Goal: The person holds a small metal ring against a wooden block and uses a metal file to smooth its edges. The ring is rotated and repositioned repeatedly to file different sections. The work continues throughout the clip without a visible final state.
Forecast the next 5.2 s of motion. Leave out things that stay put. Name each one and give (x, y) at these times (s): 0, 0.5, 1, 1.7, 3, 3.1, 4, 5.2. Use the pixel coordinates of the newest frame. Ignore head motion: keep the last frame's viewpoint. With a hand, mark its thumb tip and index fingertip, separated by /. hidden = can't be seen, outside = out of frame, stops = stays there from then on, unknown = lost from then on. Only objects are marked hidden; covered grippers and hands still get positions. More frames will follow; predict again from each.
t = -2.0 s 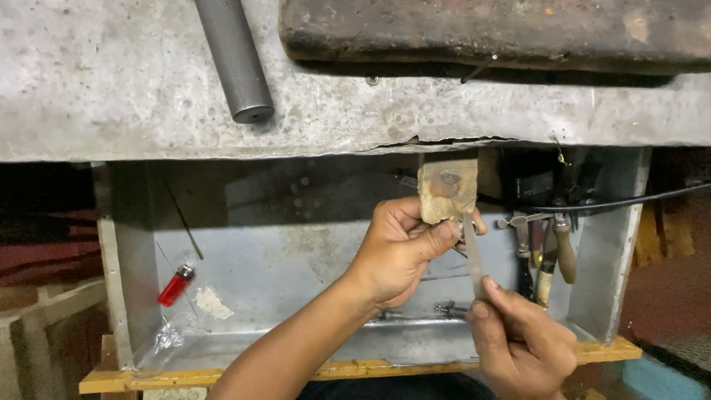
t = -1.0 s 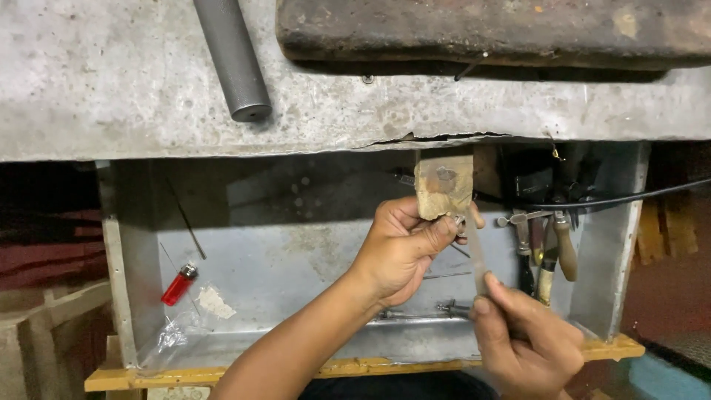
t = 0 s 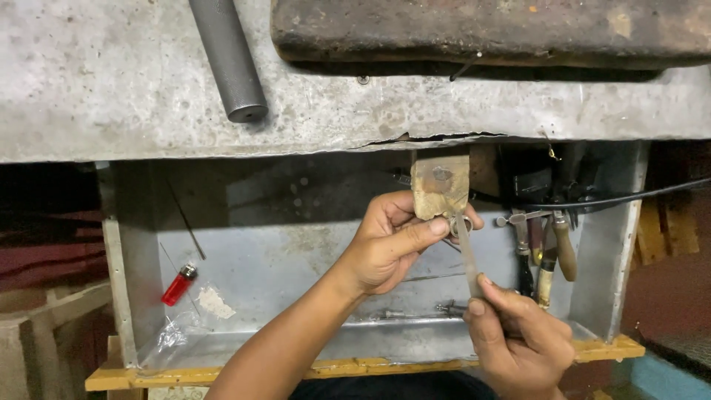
flat metal file: (470, 264) (469, 262) (491, 263) (472, 262) (467, 243) (470, 246) (471, 250) (467, 246)
right hand: (474, 300)/(487, 280) (474, 299)/(486, 279) (491, 298)/(506, 280) (476, 297)/(488, 281) (469, 279)/(482, 263) (474, 286)/(487, 271) stops

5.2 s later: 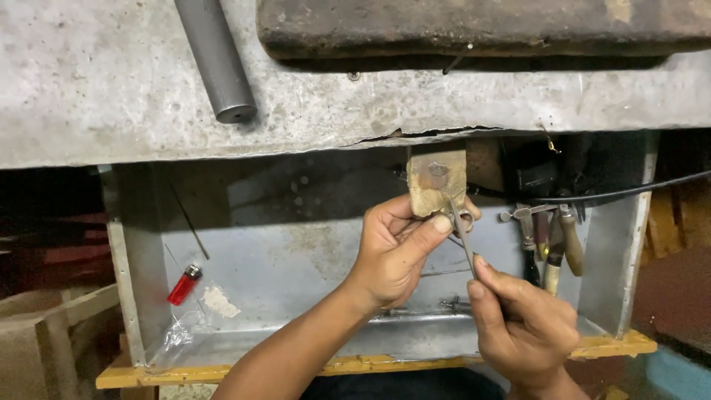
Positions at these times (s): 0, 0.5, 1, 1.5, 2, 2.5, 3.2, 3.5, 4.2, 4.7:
small silver ring: (462, 221) (462, 222) (465, 220) (477, 230) (474, 238) (478, 246) stops
flat metal file: (465, 244) (468, 249) (532, 237) (541, 226) (533, 231) (544, 237) (533, 232) (530, 229) stops
left hand: (448, 221)/(463, 205) (448, 222)/(463, 207) (454, 225)/(467, 204) (479, 240)/(477, 237) (478, 244)/(480, 222) (475, 243)/(481, 231) (483, 253)/(490, 259) (491, 263)/(485, 258) stops
right hand: (474, 282)/(484, 264) (478, 287)/(487, 270) (521, 279)/(550, 245) (480, 240)/(480, 236) (484, 239)/(481, 236) (487, 244)/(481, 243) (491, 241)/(484, 235) stops

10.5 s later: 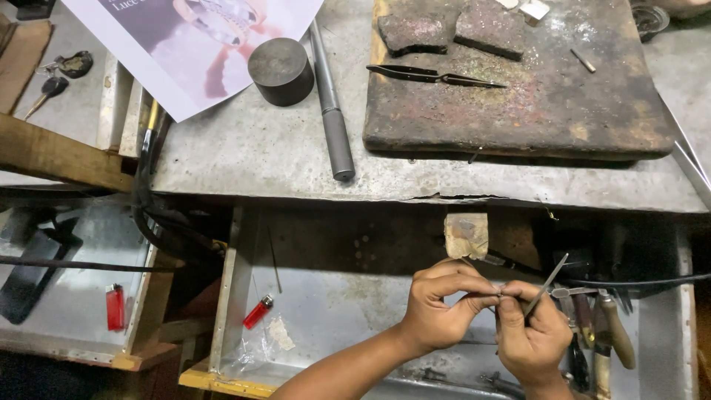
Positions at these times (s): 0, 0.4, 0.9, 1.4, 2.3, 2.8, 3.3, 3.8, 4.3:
flat metal file: (542, 290) (542, 290) (542, 291) (543, 299) (551, 303) (550, 302) (555, 306) (555, 308) (549, 302)
left hand: (502, 296)/(497, 291) (502, 296)/(497, 291) (501, 295)/(496, 292) (498, 291)/(491, 285) (496, 291)/(493, 289) (497, 294)/(492, 290) (497, 293)/(493, 292) (504, 298)/(500, 285) (498, 297)/(497, 273)

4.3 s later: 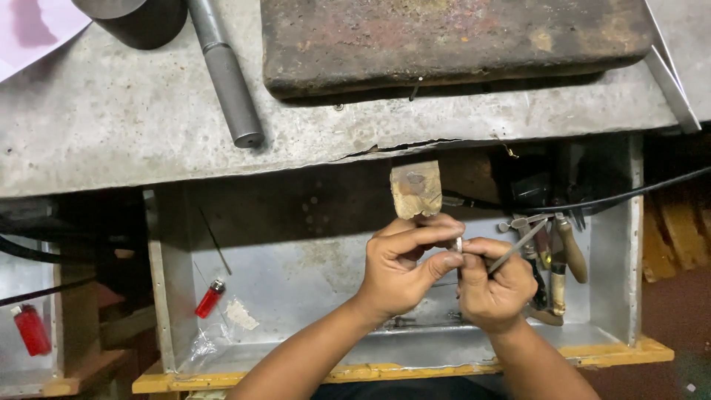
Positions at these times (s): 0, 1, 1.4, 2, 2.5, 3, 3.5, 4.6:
small silver ring: (459, 244) (434, 222) stops
flat metal file: (512, 250) (457, 265) (455, 263) (454, 260) (457, 258) (457, 254) (457, 260) (456, 262)
left hand: (459, 259)/(456, 232) (426, 225)/(436, 210) (432, 226)/(439, 211) stops
right hand: (469, 256)/(466, 248) (465, 306)/(476, 283) (461, 304)/(469, 281) (459, 304)/(467, 282) (464, 304)/(470, 283) (463, 300)/(472, 277) (463, 305)/(471, 283) (463, 305)/(472, 287)

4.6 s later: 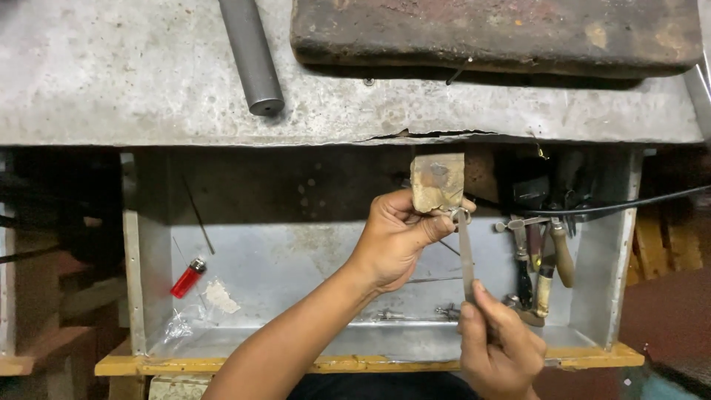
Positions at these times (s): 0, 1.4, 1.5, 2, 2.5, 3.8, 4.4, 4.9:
small silver ring: (460, 217) (455, 219) (454, 221) (453, 220) (453, 221) (466, 220) (470, 233) (480, 241)
flat metal file: (467, 260) (469, 255) (466, 245) (463, 235) (460, 227) (544, 230) (537, 226) (551, 227)
left hand: (455, 222)/(461, 204) (453, 223)/(459, 204) (454, 224)/(460, 205) (455, 223)/(460, 205) (456, 224)/(460, 205) (463, 226)/(466, 216) (469, 235)/(467, 238) (474, 245)/(477, 236)
right hand: (470, 305)/(481, 287) (472, 302)/(484, 283) (468, 294)/(480, 273) (464, 286)/(478, 265) (464, 279)/(476, 259) (482, 240)/(482, 230) (480, 246)/(476, 237) (495, 241)/(488, 238)

